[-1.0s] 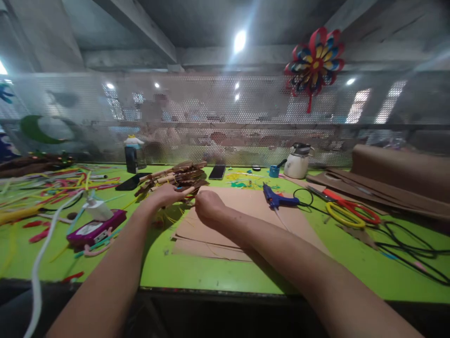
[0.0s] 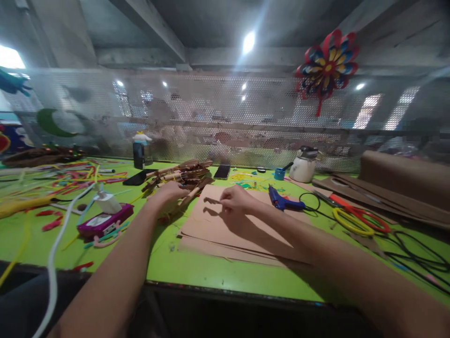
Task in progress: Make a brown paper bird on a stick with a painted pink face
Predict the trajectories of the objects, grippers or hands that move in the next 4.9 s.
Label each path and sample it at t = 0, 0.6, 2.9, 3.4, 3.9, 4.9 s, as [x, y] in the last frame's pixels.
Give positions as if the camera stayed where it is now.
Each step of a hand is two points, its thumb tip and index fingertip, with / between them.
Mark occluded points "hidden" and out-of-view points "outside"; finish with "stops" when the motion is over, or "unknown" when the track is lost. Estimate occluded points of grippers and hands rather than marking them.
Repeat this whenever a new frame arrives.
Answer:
blue hot glue gun: [281, 201] [281, 201] [279, 199] [277, 199] [280, 197] [290, 189]
brown paper bird body with fan tail: [193, 192] [193, 192] [193, 192] [198, 183] [204, 171] [252, 170]
pleated brown paper wing: hidden [261, 211] hidden hidden [187, 174] [232, 184]
left hand: [191, 193]/[185, 195] [270, 217]/[274, 222] [188, 196]/[179, 196] unknown
right hand: [222, 205]/[219, 209] [274, 217]/[266, 215] [288, 202]/[284, 202] [281, 205]/[281, 200] unknown

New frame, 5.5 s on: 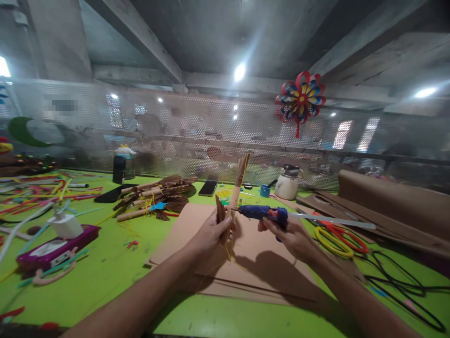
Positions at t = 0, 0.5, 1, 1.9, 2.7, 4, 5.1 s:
brown paper bird body with fan tail: [235, 195] [235, 198] [234, 198] [236, 201] [236, 203] stops
right hand: [266, 222]/[264, 232] [264, 219]/[265, 234] [265, 218]/[268, 234] [266, 220]/[267, 233] [268, 220]/[270, 229] [265, 224]/[268, 230] [270, 222]/[275, 231]

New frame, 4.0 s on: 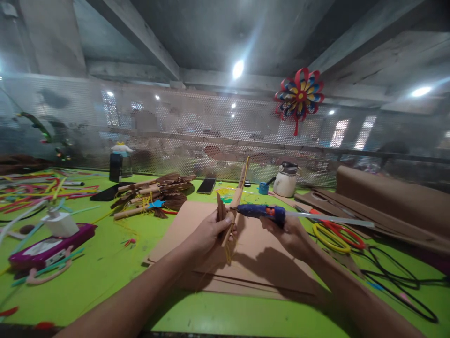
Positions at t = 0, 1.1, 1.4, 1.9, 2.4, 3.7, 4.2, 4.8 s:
blue hot glue gun: [264, 213] [265, 211] [267, 208] [271, 205] [270, 207] stops
left hand: [238, 217]/[236, 223] [237, 219]/[235, 220] [237, 219]/[236, 220] [236, 218]/[235, 220] [235, 218]/[236, 219] [235, 216]/[233, 220] [235, 217]/[234, 218] [228, 215]/[231, 215]
right hand: [264, 220]/[267, 226] [269, 218]/[273, 228] [270, 218]/[274, 226] [270, 213]/[271, 222] [269, 215]/[268, 225] [270, 217]/[278, 224] [264, 215]/[262, 226] [267, 217]/[266, 223]

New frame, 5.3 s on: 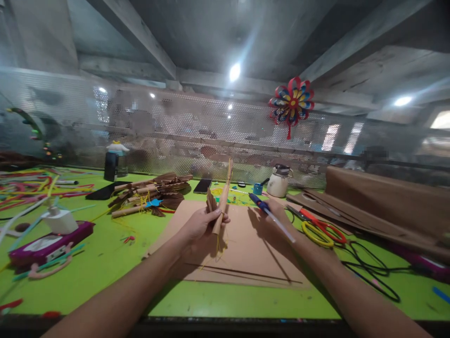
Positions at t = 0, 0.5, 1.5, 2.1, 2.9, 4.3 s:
blue hot glue gun: [261, 204] [244, 214] hidden [246, 215] stops
brown paper bird body with fan tail: [224, 198] [228, 202] [243, 200] [223, 199] [232, 201] [235, 203]
pleated brown paper wing: [211, 202] [216, 206] [227, 217] [233, 217] [237, 218] [244, 208]
left hand: [223, 211]/[225, 212] [232, 214]/[232, 217] [238, 221]/[237, 227] [225, 212]/[228, 211] [231, 214]/[233, 216] [235, 216]/[240, 216]
right hand: [258, 208]/[259, 207] [248, 209]/[246, 212] [233, 207]/[233, 210] [244, 205]/[246, 209] [247, 204]/[248, 207] [249, 197]/[251, 201]

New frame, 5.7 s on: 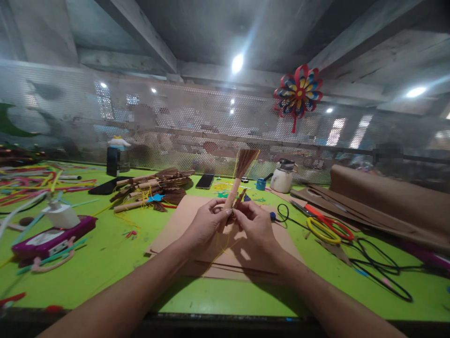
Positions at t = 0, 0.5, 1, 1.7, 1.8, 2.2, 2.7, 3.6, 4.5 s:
brown paper bird body with fan tail: [233, 192] [234, 192] [241, 194] stops
pleated brown paper wing: [240, 199] [248, 195] [250, 192] [249, 193] stops
pleated brown paper wing: [229, 221] [233, 220] [237, 222] stops
left hand: [236, 210]/[231, 203] [235, 210]/[236, 206] [238, 214]/[242, 211] stops
right hand: [232, 210]/[235, 212] [244, 202]/[243, 203] [244, 202]/[242, 204] [244, 203]/[243, 206] stops

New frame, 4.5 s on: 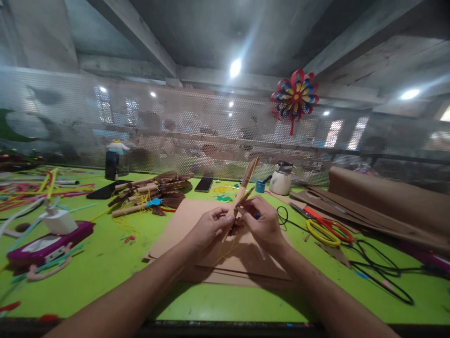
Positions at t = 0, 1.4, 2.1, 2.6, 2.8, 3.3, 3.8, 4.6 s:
brown paper bird body with fan tail: [240, 194] [243, 196] [243, 197] [240, 194] [237, 198] [245, 205] [243, 209] [239, 201]
pleated brown paper wing: [245, 197] [247, 201] [247, 201] [237, 196] [233, 193] [234, 193] [235, 193] [228, 193]
pleated brown paper wing: [236, 225] [238, 228] [238, 229] [236, 227] [234, 228] [238, 240] [237, 238] hidden
left hand: [237, 217]/[241, 215] [238, 219]/[242, 216] [238, 219]/[242, 217] [235, 214]/[240, 215] [233, 214]/[239, 216] [236, 219]/[248, 222] [229, 218]/[247, 225] [239, 214]/[244, 232]
right hand: [242, 208]/[241, 210] [235, 212]/[249, 218] [234, 213]/[249, 219] [237, 208]/[247, 216] [251, 196]/[254, 205] [251, 198]/[245, 201] [249, 200]/[246, 205] [249, 197]/[247, 208]

